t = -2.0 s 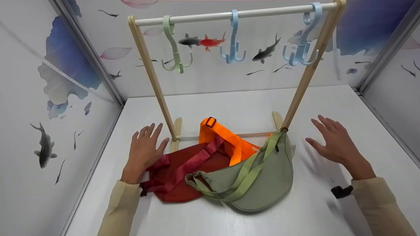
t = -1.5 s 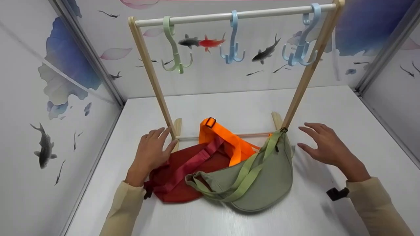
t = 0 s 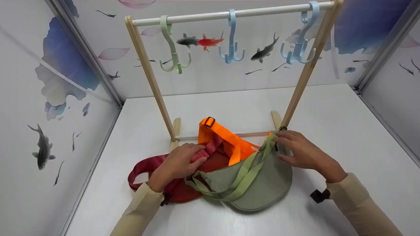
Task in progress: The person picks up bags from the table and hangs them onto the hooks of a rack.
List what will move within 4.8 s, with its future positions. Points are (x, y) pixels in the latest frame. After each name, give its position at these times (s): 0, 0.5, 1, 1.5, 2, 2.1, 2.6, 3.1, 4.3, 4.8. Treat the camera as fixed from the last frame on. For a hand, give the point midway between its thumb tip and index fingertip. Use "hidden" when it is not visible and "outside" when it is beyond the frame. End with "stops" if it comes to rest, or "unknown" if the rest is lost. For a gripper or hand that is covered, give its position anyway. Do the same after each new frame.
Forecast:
left hand: (209, 155) (223, 163) (235, 174) (242, 179) (248, 178) (247, 178) (240, 177) (236, 172) (230, 166) (229, 160)
right hand: (278, 149) (272, 151) (268, 153) (264, 154) (262, 155) (262, 155) (264, 156) (268, 157) (273, 151) (275, 151)

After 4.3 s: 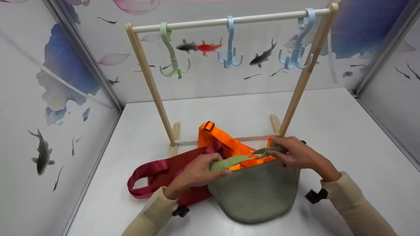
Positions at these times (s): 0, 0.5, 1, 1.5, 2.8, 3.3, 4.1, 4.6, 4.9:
olive green sling bag: (255, 189) (254, 194) (253, 196) (255, 196) (256, 196) (256, 196) (258, 196) (260, 198) (262, 198)
left hand: (230, 170) (229, 164) (228, 158) (228, 151) (234, 147) (235, 149) (239, 146) (240, 139) (239, 138)
right hand: (273, 155) (274, 155) (274, 150) (275, 150) (269, 152) (268, 148) (269, 142) (274, 142) (278, 139)

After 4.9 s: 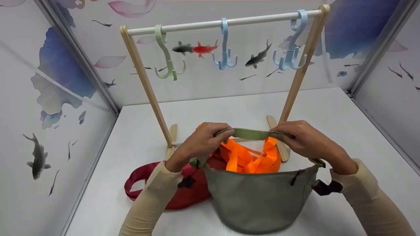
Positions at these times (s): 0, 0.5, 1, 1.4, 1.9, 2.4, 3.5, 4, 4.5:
olive green sling bag: (259, 197) (260, 195) (261, 181) (260, 177) (261, 173) (263, 163) (264, 148) stops
left hand: (235, 138) (242, 128) (245, 115) (249, 106) (251, 97) (251, 83) (254, 68) stops
right hand: (273, 139) (281, 124) (287, 117) (290, 105) (295, 96) (296, 82) (296, 61) (296, 61) (294, 57)

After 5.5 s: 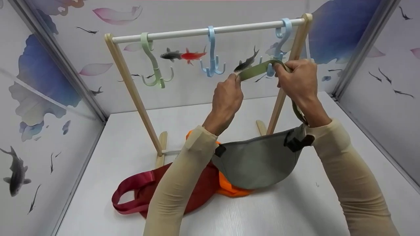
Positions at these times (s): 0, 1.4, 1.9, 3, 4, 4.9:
left hand: (244, 82) (243, 91) (245, 93) (243, 105) (238, 108) (231, 114)
right hand: (278, 71) (280, 82) (281, 84) (282, 84) (283, 85) (285, 85)

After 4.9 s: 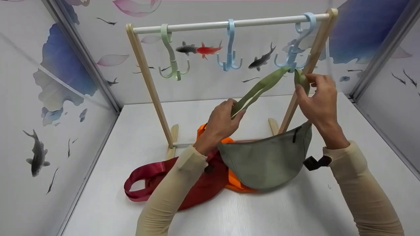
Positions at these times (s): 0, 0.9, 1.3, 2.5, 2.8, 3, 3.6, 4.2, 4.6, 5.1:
olive green sling bag: (266, 161) (265, 164) (262, 164) (270, 152) stops
bright orange sling bag: (235, 181) (235, 181) (235, 181) (235, 181) (235, 181) (235, 181) (235, 181) (234, 176) (233, 175) (231, 169)
left hand: (244, 110) (228, 118) (221, 123) (216, 146) (220, 152) (222, 155) (229, 163) (234, 166) (232, 168) (230, 165)
right hand: (303, 82) (295, 98) (280, 116) (249, 165) (245, 174) (244, 178) (245, 185) (246, 185) (243, 186) (239, 181)

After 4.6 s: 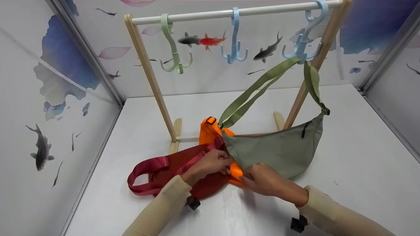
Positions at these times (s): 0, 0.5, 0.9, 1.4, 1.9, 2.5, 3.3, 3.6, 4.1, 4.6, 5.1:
bright orange sling bag: (236, 170) (235, 165) (235, 164) (241, 166) stops
left hand: (235, 163) (233, 160) (229, 155) (230, 151) (227, 148) (226, 141) (219, 133) (218, 131) (209, 128) (210, 125) (222, 132)
right hand: (247, 182) (242, 177) (240, 171) (244, 152) (245, 153) (244, 156) (240, 150) (236, 152) (239, 152) (244, 143) (243, 143)

